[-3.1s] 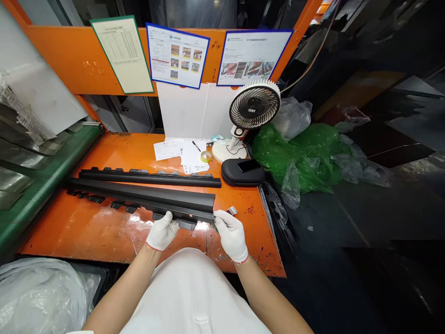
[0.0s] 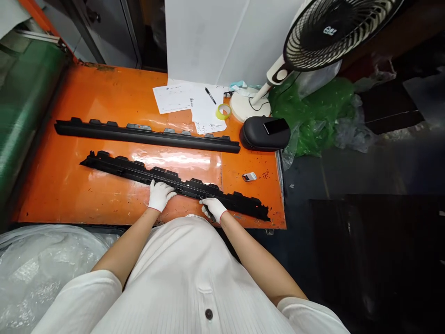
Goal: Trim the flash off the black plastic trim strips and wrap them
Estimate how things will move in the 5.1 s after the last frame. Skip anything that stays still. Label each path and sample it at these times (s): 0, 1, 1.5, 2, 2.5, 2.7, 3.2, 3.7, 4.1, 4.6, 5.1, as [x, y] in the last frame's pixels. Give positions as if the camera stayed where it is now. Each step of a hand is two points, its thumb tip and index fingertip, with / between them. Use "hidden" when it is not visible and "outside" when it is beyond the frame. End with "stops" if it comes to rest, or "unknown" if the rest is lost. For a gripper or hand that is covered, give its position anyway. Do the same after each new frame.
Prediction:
long black plastic trim strip: [175, 186] [173, 185] [182, 190] [189, 195] stops
slim trimming knife: [207, 209] [203, 207] [205, 211] [202, 214] [202, 212] [202, 212] [203, 210] [199, 203] stops
left hand: [175, 191]/[175, 191] [174, 192]/[174, 192] [183, 196]/[180, 198] [165, 197]/[160, 188] stops

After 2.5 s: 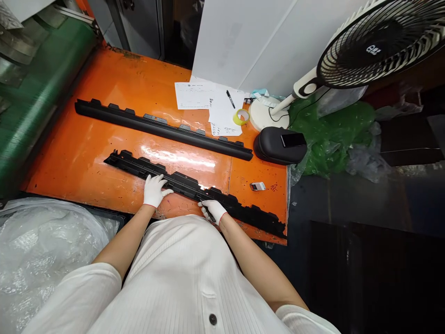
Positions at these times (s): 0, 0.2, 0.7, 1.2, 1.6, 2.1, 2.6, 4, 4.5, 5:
long black plastic trim strip: [195, 191] [194, 191] [196, 192] [197, 193] [197, 193] [196, 192] [196, 192] [202, 195] [206, 199] [201, 197]
slim trimming knife: [208, 212] [208, 212] [209, 210] [206, 203] [205, 203] [203, 203] [204, 204] [209, 201] [182, 204] [184, 199]
left hand: [172, 189]/[168, 182] [172, 189]/[167, 182] [173, 189]/[167, 183] [172, 189]/[167, 183] [172, 189]/[167, 183] [172, 189]/[167, 183] [172, 189]/[167, 183] [182, 196]/[177, 190] [147, 184]/[142, 173] [146, 183]/[141, 173]

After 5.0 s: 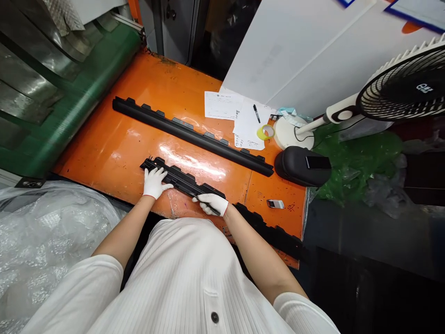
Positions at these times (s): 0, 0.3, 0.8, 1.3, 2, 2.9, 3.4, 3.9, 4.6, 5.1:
long black plastic trim strip: [224, 206] [224, 206] [225, 207] [225, 207] [217, 205] [212, 201] [210, 199] stops
slim trimming knife: [208, 205] [199, 200] [198, 199] [199, 197] hidden [191, 185] [183, 199] [181, 196] [184, 196] [177, 190]
left hand: [172, 183]/[167, 173] [172, 183]/[168, 173] [172, 183]/[168, 173] [172, 183]/[168, 173] [170, 184]/[167, 173] [162, 183]/[159, 170] [154, 177]/[138, 161] [155, 176]/[138, 162] [154, 177]/[142, 163] [154, 177]/[143, 163]
right hand: [197, 195]/[194, 199] [195, 202]/[196, 197] [196, 204]/[198, 198] [198, 197]/[194, 194] [187, 189]/[189, 192] [185, 187]/[185, 188] [178, 189]/[174, 193] [175, 188]/[170, 192] [175, 187]/[171, 191] [175, 194]/[174, 186]

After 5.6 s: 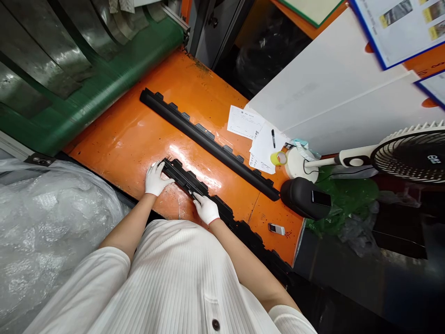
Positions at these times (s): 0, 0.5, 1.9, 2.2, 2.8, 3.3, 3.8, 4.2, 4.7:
long black plastic trim strip: [226, 213] [226, 212] [224, 210] [223, 210] [214, 202] [205, 195] [202, 191] [201, 191] [207, 196]
slim trimming knife: [195, 198] [197, 197] [194, 188] [201, 184] [173, 184] [164, 177] [164, 175] [164, 175] [206, 212]
left hand: [173, 179]/[164, 162] [173, 179]/[164, 162] [173, 179]/[164, 162] [173, 179]/[162, 162] [162, 173]/[157, 164] [159, 174]/[156, 163] [159, 172]/[156, 163] [160, 172]/[157, 164] [152, 153]/[157, 159]
right hand: [194, 199]/[191, 191] [197, 199]/[193, 194] [188, 189]/[191, 192] [193, 185]/[196, 189] [167, 172]/[166, 177] [159, 168]/[157, 171] [159, 166]/[156, 169] [155, 164]/[154, 168] [202, 196]/[202, 201]

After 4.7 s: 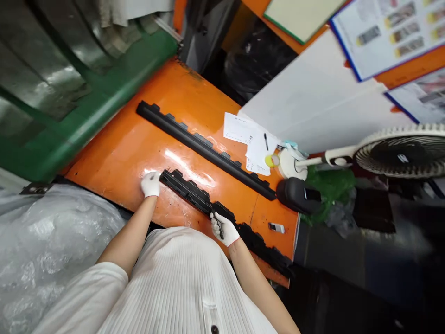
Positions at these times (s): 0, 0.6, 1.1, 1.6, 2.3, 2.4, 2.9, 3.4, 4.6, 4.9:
long black plastic trim strip: [221, 215] [226, 215] [195, 200] [202, 204] stops
long black plastic trim strip: [207, 152] [207, 152] [207, 152] [207, 152] [220, 150] [219, 150] [221, 174] [223, 184] [247, 196] [253, 200]
slim trimming knife: [218, 226] [251, 249] [276, 255] [269, 252] [280, 249] [281, 250] [286, 253] [281, 250] stops
left hand: [157, 171]/[162, 175] [223, 222]/[220, 226] [241, 236]/[244, 221] [246, 252]/[256, 241] [271, 188]/[277, 173] [271, 188]/[277, 173] [263, 215]/[262, 211] [254, 223]/[258, 219] stops
right hand: [212, 211]/[212, 216] [257, 244]/[242, 237] [280, 258]/[272, 249] [276, 257]/[269, 251] [289, 250]/[279, 245] [289, 250]/[280, 246] [292, 257]/[283, 250] [287, 253]/[278, 248] [280, 254]/[274, 249] [283, 256]/[275, 250]

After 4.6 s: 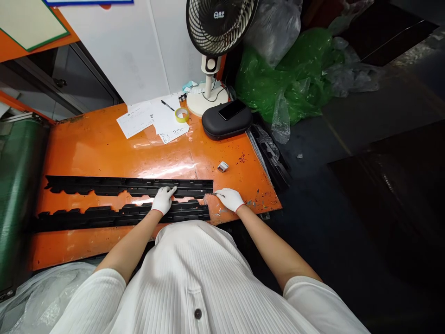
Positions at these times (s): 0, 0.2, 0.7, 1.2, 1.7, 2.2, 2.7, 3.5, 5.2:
long black plastic trim strip: [122, 216] [122, 216] [127, 218] [121, 217] [131, 219] [162, 213] [132, 221] [122, 226] [122, 226]
long black plastic trim strip: [130, 186] [129, 187] [119, 192] [119, 192] [119, 192] [119, 192] [113, 189] [130, 210] [114, 197]
slim trimming knife: [217, 194] [216, 196] [222, 194] [229, 200] [229, 200] [229, 200] [229, 200] [229, 200] hidden
left hand: [168, 196]/[176, 188] [169, 196]/[175, 188] [156, 222]/[161, 214] [163, 213]/[164, 210] [183, 223]/[183, 216] unknown
right hand: [216, 197]/[214, 197] [216, 199]/[213, 197] [219, 195]/[221, 189] [177, 204]/[181, 195] [205, 222]/[204, 212] [262, 228]/[262, 225] [213, 222]/[208, 217] [168, 217]/[165, 200] [205, 191]/[205, 189]

